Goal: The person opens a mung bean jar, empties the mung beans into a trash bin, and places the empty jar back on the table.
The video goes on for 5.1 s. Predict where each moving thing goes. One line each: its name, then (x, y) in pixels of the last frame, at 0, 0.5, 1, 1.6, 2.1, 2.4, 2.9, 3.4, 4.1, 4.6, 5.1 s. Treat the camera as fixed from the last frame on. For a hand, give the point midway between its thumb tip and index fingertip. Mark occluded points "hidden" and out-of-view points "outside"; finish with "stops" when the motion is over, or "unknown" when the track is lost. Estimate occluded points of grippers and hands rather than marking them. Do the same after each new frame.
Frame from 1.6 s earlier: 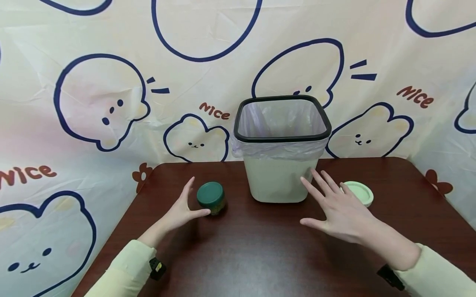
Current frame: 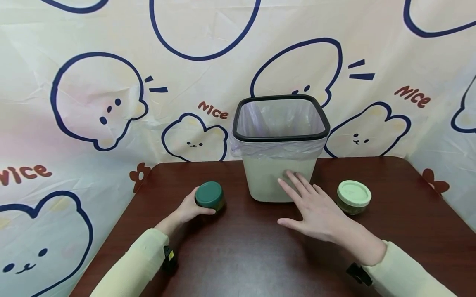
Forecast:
clear jar of mung beans: (210, 202) (210, 204) (210, 204) (222, 205) (233, 204) (238, 204) (241, 205) (243, 208) (247, 212) (249, 214) (251, 207)
dark green jar lid: (209, 193) (209, 196) (210, 196) (225, 199) (240, 199) (246, 200) (250, 201) (253, 203) (256, 208) (259, 210) (260, 201)
left hand: (206, 198) (206, 201) (208, 201) (222, 203) (235, 206) (240, 205) (242, 207) (246, 211) (251, 217) (253, 217) (252, 207)

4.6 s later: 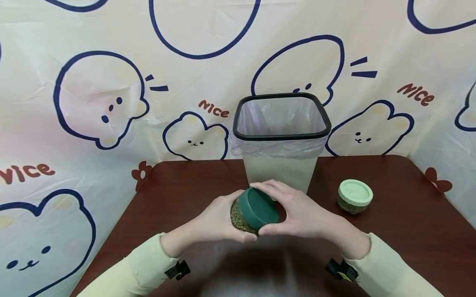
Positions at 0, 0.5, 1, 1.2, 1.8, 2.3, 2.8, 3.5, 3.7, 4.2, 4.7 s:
dark green jar lid: (259, 209) (259, 200) (262, 200) (262, 202) (263, 208) (263, 202) (263, 201) (263, 206) (264, 203) stops
left hand: (253, 216) (252, 206) (254, 207) stops
right hand: (248, 208) (245, 196) (247, 197) (247, 200) (247, 205) (249, 196) (248, 198) (247, 201) (248, 198) (246, 194) (246, 199)

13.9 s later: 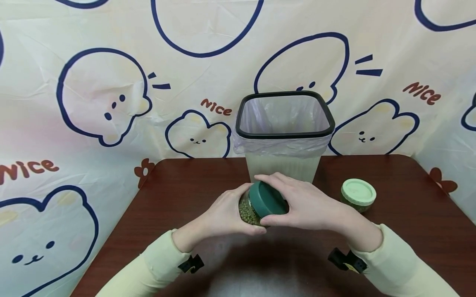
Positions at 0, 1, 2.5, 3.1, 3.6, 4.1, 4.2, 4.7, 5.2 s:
clear jar of mung beans: (257, 205) (257, 206) (255, 204) (251, 201) (246, 199) stops
dark green jar lid: (268, 201) (267, 201) (267, 200) (283, 189) (297, 206) (301, 228) (302, 230) (305, 232) (307, 232)
left hand: (259, 208) (259, 210) (256, 207) (251, 204) (245, 200) stops
right hand: (252, 199) (252, 198) (252, 199) (269, 189) (283, 204) (289, 228) (291, 230) (294, 233) (291, 226)

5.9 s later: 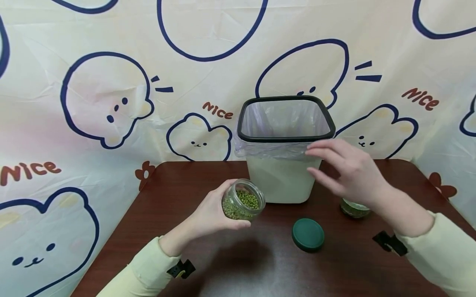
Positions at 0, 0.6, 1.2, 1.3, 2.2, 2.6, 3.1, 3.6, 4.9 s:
clear jar of mung beans: (243, 200) (241, 197) (238, 190) (236, 188) (220, 131) (229, 106) (249, 93) (260, 85) (261, 93)
left hand: (243, 202) (242, 199) (238, 191) (236, 189) (223, 131) (230, 108) (248, 98) (257, 90) (258, 96)
right hand: (302, 163) (297, 120) (296, 120) (296, 120) (294, 124) stops

